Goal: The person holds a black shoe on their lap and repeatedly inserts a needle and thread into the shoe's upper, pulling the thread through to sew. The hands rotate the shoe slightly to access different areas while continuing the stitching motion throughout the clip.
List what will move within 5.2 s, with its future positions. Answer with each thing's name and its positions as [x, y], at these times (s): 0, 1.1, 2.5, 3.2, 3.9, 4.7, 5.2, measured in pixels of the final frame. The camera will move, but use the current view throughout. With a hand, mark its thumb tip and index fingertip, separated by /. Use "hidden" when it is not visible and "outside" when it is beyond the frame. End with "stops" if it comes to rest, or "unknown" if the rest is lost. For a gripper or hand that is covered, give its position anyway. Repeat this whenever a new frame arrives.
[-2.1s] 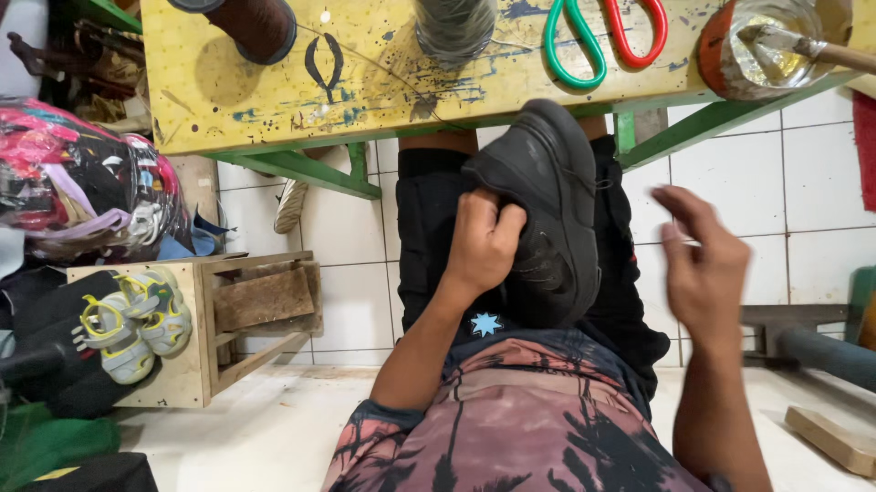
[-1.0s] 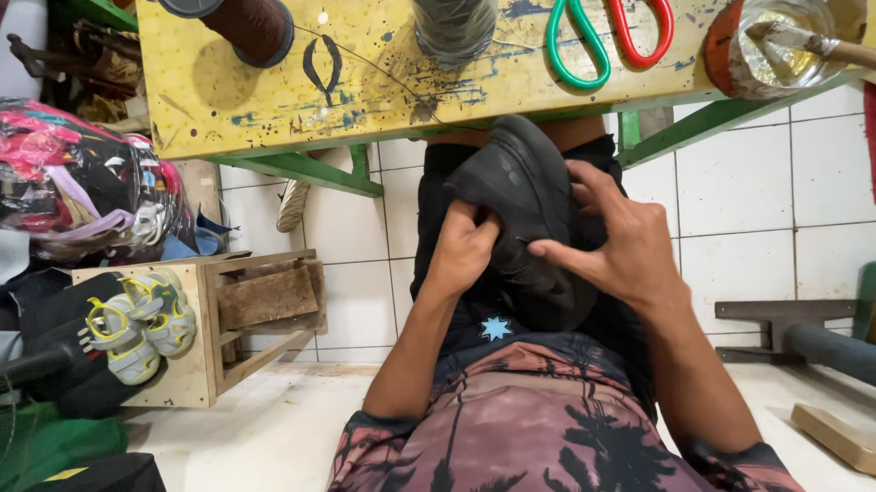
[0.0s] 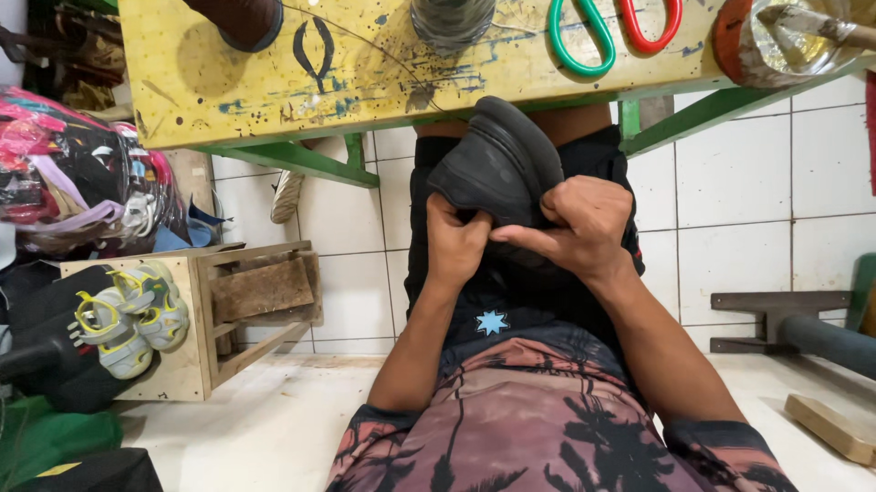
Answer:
black shoe: [504, 178] [513, 193] [499, 184] [499, 180] [499, 189] stops
stitching needle awl: hidden [678, 172] [531, 184] [531, 181] [546, 182] hidden hidden
left hand: [479, 212]/[495, 206] [480, 210]/[473, 219] [475, 212]/[490, 196] [477, 209]/[491, 198] [486, 206]/[479, 221] [495, 212]/[492, 196] [470, 212]/[472, 212]
right hand: [494, 226]/[555, 225] [671, 160]/[668, 125] [539, 186]/[530, 180] [543, 187]/[530, 180] [537, 180]/[505, 119] [551, 180]/[546, 171] [538, 181]/[545, 172]

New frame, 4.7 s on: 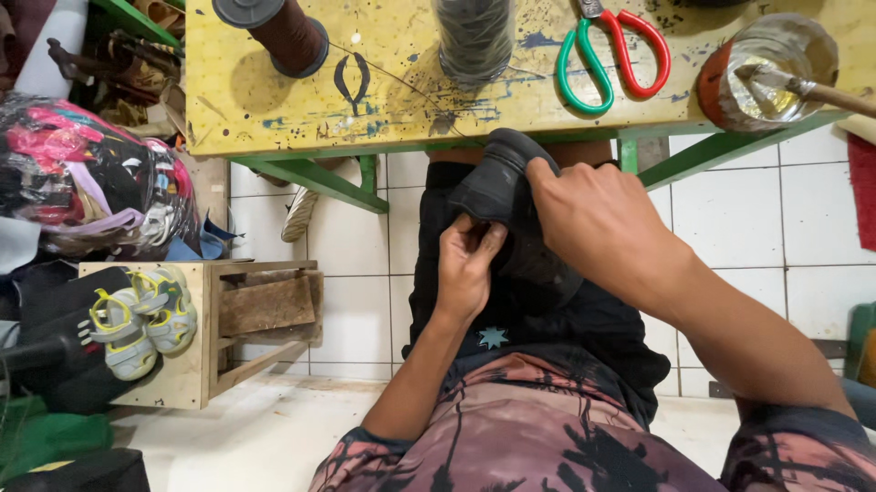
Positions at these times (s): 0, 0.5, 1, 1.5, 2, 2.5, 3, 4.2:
black shoe: [512, 202] [511, 205] [512, 205] [514, 203] [522, 206] [527, 196] [534, 209] [525, 213]
left hand: [506, 227]/[504, 213] [483, 226]/[485, 226] [500, 224]/[513, 221] [494, 220]/[509, 216] [502, 215]/[510, 203] [515, 214]/[521, 206] [510, 220]/[513, 208] [498, 225]/[511, 213]
right hand: [559, 197]/[554, 190] [548, 196]/[554, 189] [546, 195]/[554, 189] [557, 204]/[556, 201] [554, 193]/[579, 201] [603, 208]/[596, 215] [595, 195]/[591, 208] [629, 280]/[668, 286]

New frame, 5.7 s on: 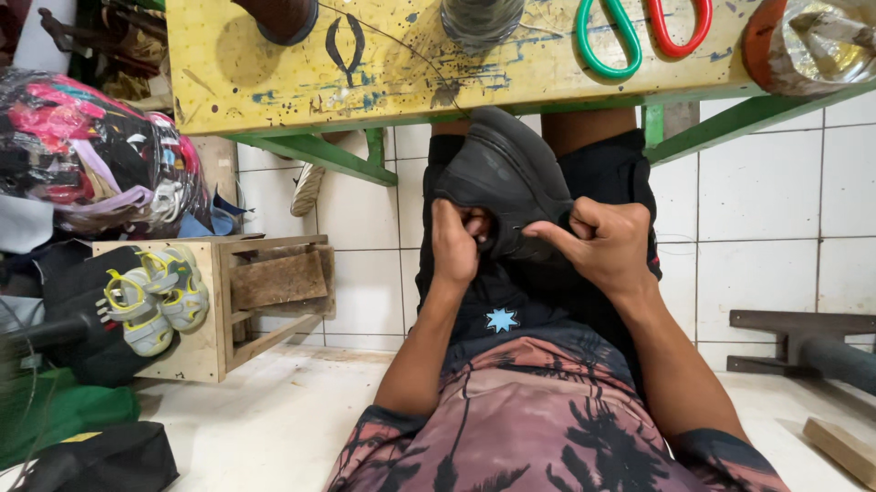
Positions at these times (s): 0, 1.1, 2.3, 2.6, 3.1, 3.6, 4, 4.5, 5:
black shoe: [506, 180] [496, 184] [512, 199] [496, 185] stops
left hand: [467, 214]/[465, 223] [478, 207]/[473, 178] [484, 199]/[481, 169] [487, 199]/[485, 171] [485, 198]/[483, 171] [486, 199]/[488, 174] [486, 204]/[491, 181] [489, 202]/[497, 182] [491, 198]/[508, 188]
right hand: [533, 225]/[593, 242] [507, 229]/[545, 204] [703, 136]/[710, 88] [549, 210]/[531, 189] [543, 198]/[529, 185] [545, 198]/[529, 185] [545, 192]/[529, 186] [529, 184]/[540, 190] [520, 180]/[528, 173]

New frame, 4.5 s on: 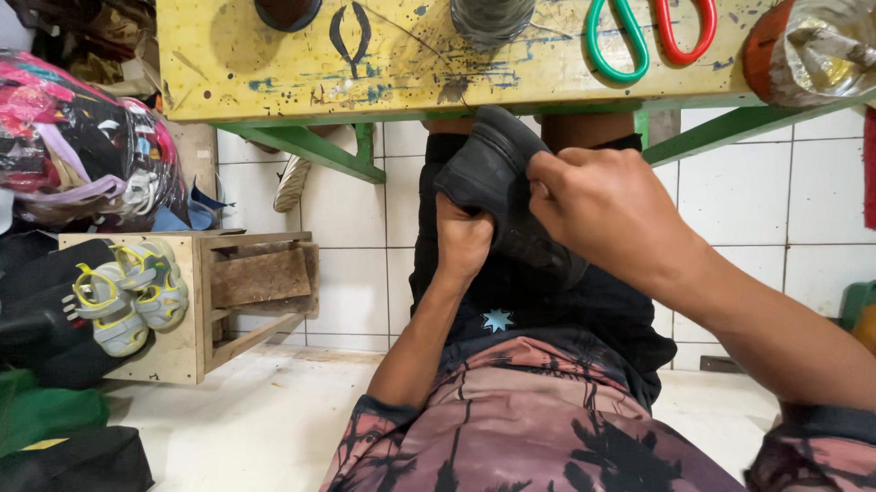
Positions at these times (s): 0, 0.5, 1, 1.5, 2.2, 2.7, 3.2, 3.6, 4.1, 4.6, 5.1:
black shoe: [501, 184] [503, 183] [537, 189] [544, 189] [530, 176] [534, 182] [573, 201] [563, 199] [555, 196] [542, 184] [537, 200]
left hand: [492, 200]/[501, 181] [495, 196]/[513, 187] [487, 205]/[502, 184] [527, 191]/[538, 173] [515, 189]/[529, 183] [509, 190]/[527, 180] [549, 213]/[558, 203] [532, 208]/[540, 213] [516, 209]/[522, 224] [518, 214]/[517, 231] [504, 212]/[498, 234]
right hand: [540, 183]/[552, 190] [530, 179]/[539, 172] [596, 186]/[576, 178] [583, 191]/[577, 178] [569, 194]/[573, 190] [580, 194]/[574, 184] [708, 185]/[702, 176] [648, 210]/[634, 220] [619, 239]/[614, 212] [595, 174]/[587, 179] [674, 278]/[702, 285]

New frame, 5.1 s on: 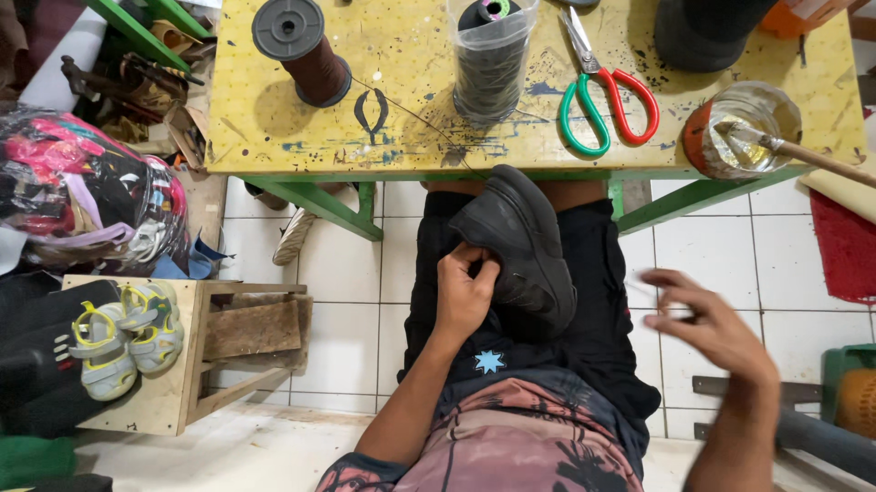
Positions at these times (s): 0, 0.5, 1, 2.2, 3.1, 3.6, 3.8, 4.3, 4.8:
black shoe: [520, 249] [520, 248] [507, 233] [503, 247] [495, 244] [502, 246] [502, 249] [497, 235] [491, 237]
left hand: [492, 259]/[487, 279] [488, 255]/[490, 272] [473, 259]/[485, 267] [477, 266]/[484, 243] [470, 256]/[477, 228] [470, 258]/[479, 253] [471, 259]/[485, 258] [462, 262]/[463, 246] [473, 256]/[474, 229]
right hand: [644, 323]/[669, 330] [704, 324]/[691, 285] [518, 272]/[574, 265] [607, 226]/[586, 236] [539, 299]/[522, 307] [583, 276]/[573, 292] [598, 271]/[582, 285] [517, 255]/[544, 221] [506, 251]/[547, 254]

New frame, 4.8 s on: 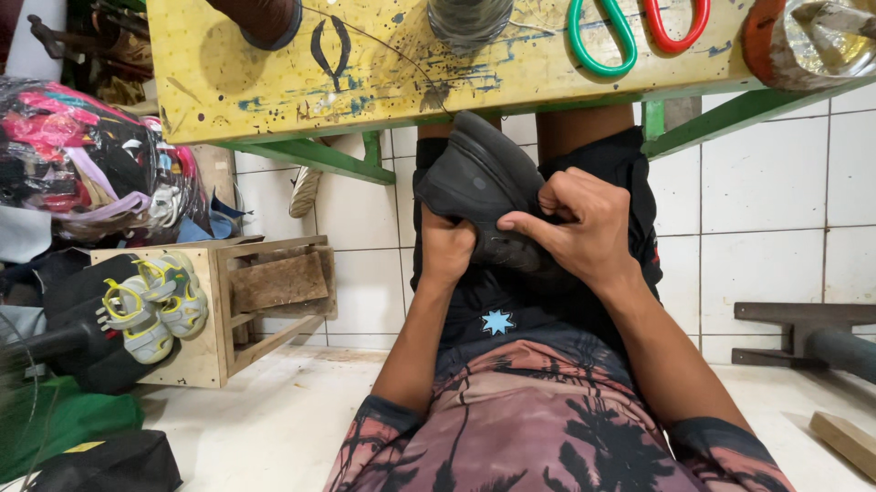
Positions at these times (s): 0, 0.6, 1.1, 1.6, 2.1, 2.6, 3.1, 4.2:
black shoe: [487, 191] [488, 190] [499, 197] [488, 188] [486, 186] [488, 188] [483, 191] [519, 197]
left hand: [473, 210]/[471, 179] [473, 207]/[471, 177] [475, 206]/[479, 179] [474, 208]/[473, 178] [477, 205]/[476, 175] [484, 207]/[486, 182] [479, 208]/[489, 184] [460, 205]/[468, 199]
right hand: [500, 213]/[550, 213] [509, 224]/[549, 198] [582, 209]/[566, 180] [539, 205]/[522, 194] [543, 203]/[524, 192] [537, 200]/[519, 196] [520, 196]/[526, 193] [576, 194]/[555, 181]

